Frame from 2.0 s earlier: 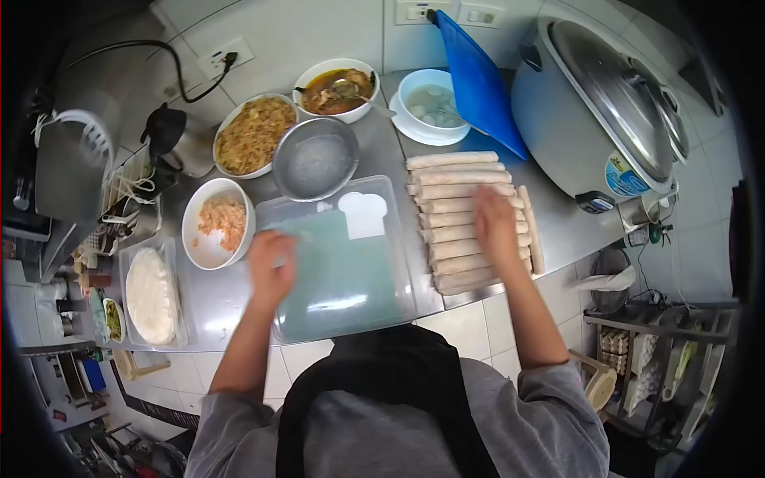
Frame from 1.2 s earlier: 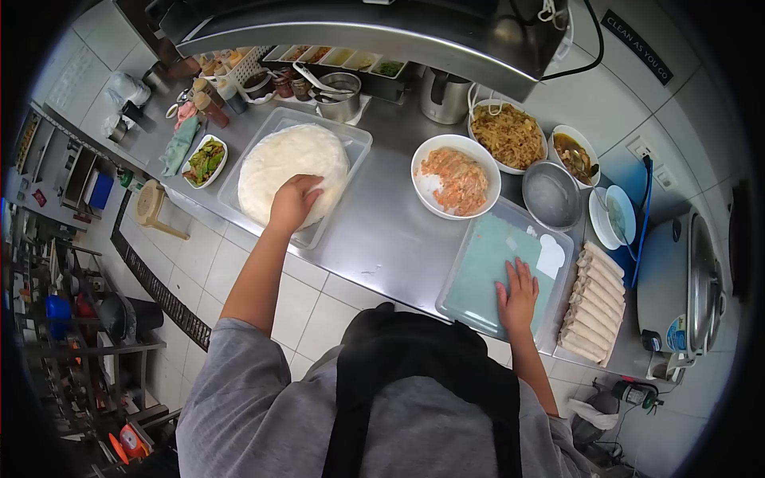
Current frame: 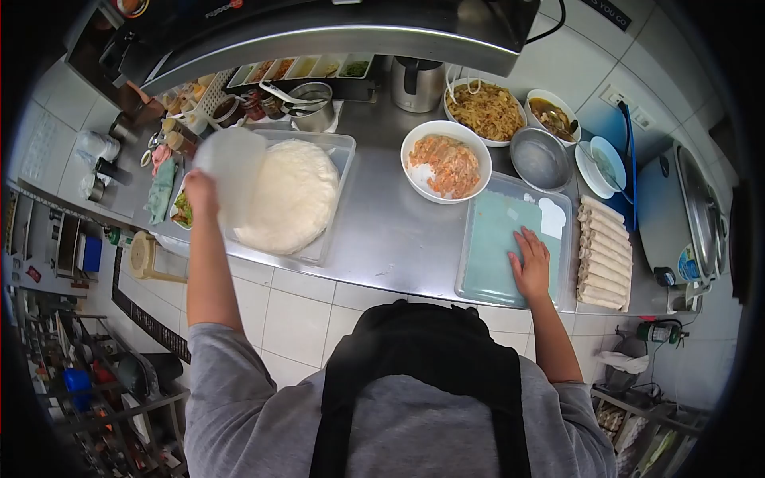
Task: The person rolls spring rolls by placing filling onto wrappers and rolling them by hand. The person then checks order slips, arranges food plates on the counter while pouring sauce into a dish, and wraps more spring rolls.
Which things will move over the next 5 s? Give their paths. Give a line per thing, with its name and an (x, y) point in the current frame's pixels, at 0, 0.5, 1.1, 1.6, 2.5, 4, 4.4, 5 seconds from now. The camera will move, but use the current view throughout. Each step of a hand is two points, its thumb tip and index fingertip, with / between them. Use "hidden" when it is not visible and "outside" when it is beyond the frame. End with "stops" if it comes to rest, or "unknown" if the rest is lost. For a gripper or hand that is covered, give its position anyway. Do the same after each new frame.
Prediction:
thin round spring roll wrapper: (231, 171) (410, 211) (519, 249) (511, 247) stops
portion of orange minced filling: hidden hidden hidden hidden hidden hidden (452, 178) (519, 201)
left hand: (200, 169)/(203, 171) (442, 170)/(441, 173) (508, 239)/(518, 221) (537, 260)/(545, 229) (487, 249)/(494, 224) (465, 237)/(466, 221) (405, 165)/(384, 154) (417, 170)/(393, 151)
right hand: (512, 254)/(518, 233) (518, 256)/(526, 234) (580, 225)/(586, 211) (543, 165)/(548, 159) (526, 238)/(546, 218) (539, 199)/(541, 181) (444, 195)/(458, 173) (511, 220)/(512, 208)

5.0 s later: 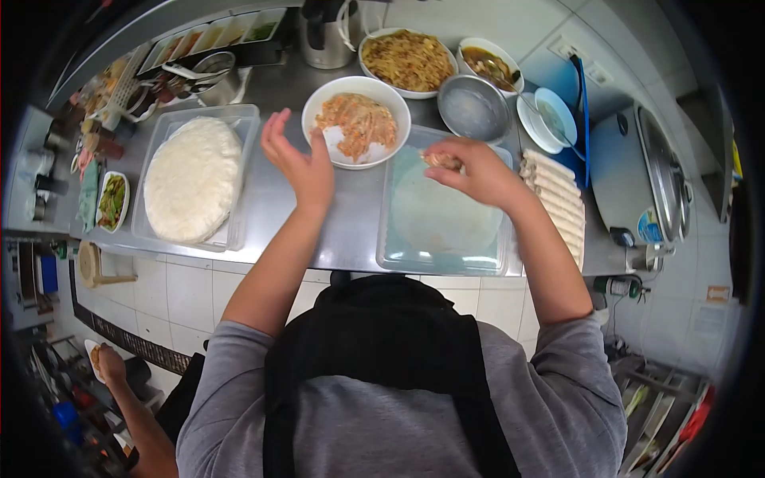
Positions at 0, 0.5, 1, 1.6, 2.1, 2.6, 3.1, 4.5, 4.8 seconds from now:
portion of orange minced filling: (439, 159) (446, 213) (442, 221) (436, 221) (436, 221) (436, 221) (458, 221) (428, 220) (430, 220)
left hand: (315, 133)/(285, 116) (435, 231)/(442, 215) (439, 226)/(441, 203) (393, 189)/(395, 168) (364, 174)/(350, 146) (400, 178)/(398, 157) (464, 224)/(467, 207) (429, 223)/(436, 207) (419, 225)/(432, 206)
right hand: (429, 181)/(430, 167) (448, 230)/(451, 217) (453, 233)/(457, 215) (422, 203)/(430, 164) (375, 171)/(377, 146) (475, 195)/(468, 183) (478, 230)/(481, 222) (439, 232)/(440, 218) (438, 235)/(442, 211)

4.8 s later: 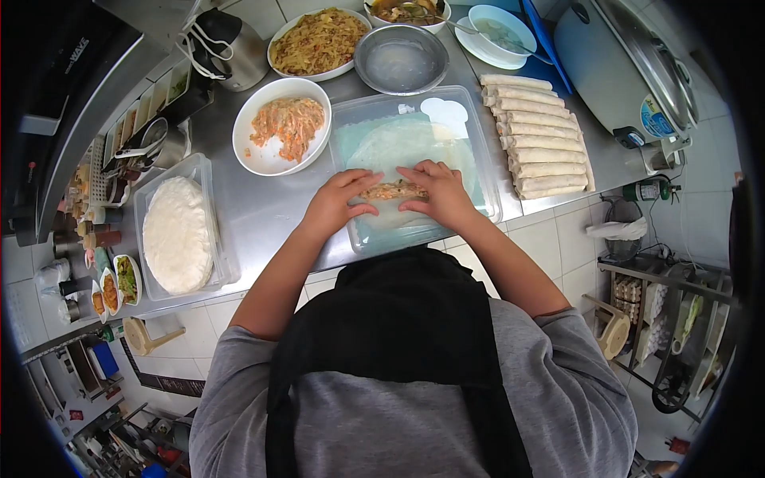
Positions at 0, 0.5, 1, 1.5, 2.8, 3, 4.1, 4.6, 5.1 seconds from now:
portion of orange minced filling: (392, 191) (416, 192) (425, 193) (373, 196) (413, 192) (418, 194) (420, 197) (420, 196) (407, 196)
left hand: (377, 202)/(381, 178) (406, 205)/(415, 184) (416, 209)/(418, 181) (254, 185)/(240, 171) (435, 205)/(437, 190) (443, 210)/(442, 186) (434, 212)/(433, 193) (410, 205)/(410, 191) (382, 206)/(382, 180)
right hand: (404, 204)/(399, 177) (431, 204)/(426, 182) (435, 207)/(432, 181) (290, 182)/(282, 135) (451, 202)/(451, 191) (446, 208)/(445, 182) (456, 207)/(459, 194) (443, 210)/(443, 192) (437, 211)/(438, 186)

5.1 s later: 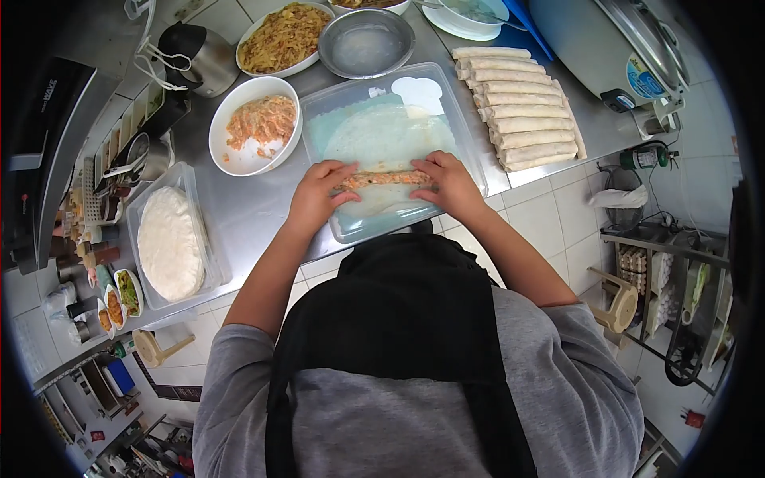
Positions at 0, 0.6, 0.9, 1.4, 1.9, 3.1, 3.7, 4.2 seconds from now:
thin round spring roll wrapper: (390, 158) (390, 158) (391, 161) (386, 145) (380, 141) (392, 156) (387, 163) (388, 161)
left hand: (358, 191)/(355, 166) (345, 202)/(345, 173) (364, 227)/(368, 206) (360, 145)/(358, 141) (400, 174)/(400, 153) (380, 192)/(380, 172) (362, 207)/(361, 172) (355, 206)/(345, 159)
right hand: (417, 192)/(414, 166) (425, 189)/(420, 168) (433, 187)/(430, 164) (427, 164)/(431, 150) (399, 128)/(390, 126) (418, 177)/(415, 164) (376, 143)/(369, 133) (377, 192)/(372, 171)

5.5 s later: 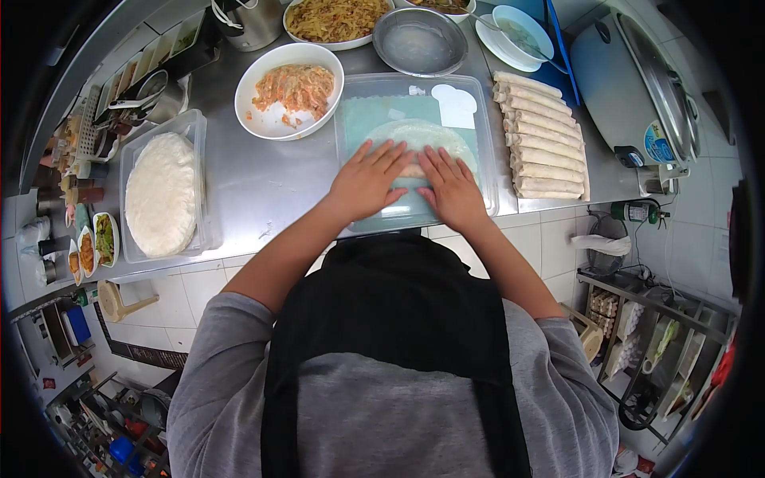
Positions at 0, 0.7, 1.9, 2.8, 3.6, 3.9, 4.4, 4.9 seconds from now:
thin round spring roll wrapper: (415, 158) (416, 152) (421, 128) (417, 97) (462, 110) (461, 53) (457, 19) (439, 55)
left hand: (400, 190)/(410, 153) (407, 169)/(416, 134) (410, 155)/(420, 122) (396, 79)/(394, 72) (540, 94)/(521, 115) (531, 57)/(496, 63) (494, 29)/(456, 13) (497, 62)/(460, 49)
right hand: (421, 189)/(422, 154) (425, 165)/(428, 132) (431, 157)/(434, 123) (420, 119)/(435, 114) (437, 215)/(422, 204) (521, 166)/(506, 73) (407, 102)/outside (652, 55)/(481, 13)

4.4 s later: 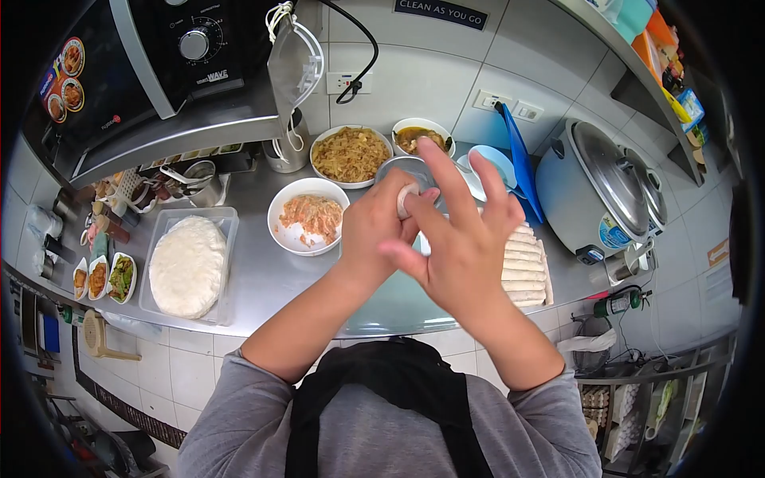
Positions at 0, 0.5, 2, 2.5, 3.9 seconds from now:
thin round spring roll wrapper: (408, 201) (401, 217) (376, 303) (388, 237) (424, 198)
left hand: (431, 199)/(412, 192) (429, 219)/(411, 213) (409, 336)/(399, 315) (436, 255)/(431, 193) (467, 198)/(433, 189)
right hand: (380, 244)/(418, 190) (472, 207)/(417, 198) (468, 338)/(407, 285) (370, 309)/(376, 240) (403, 305)/(438, 198)

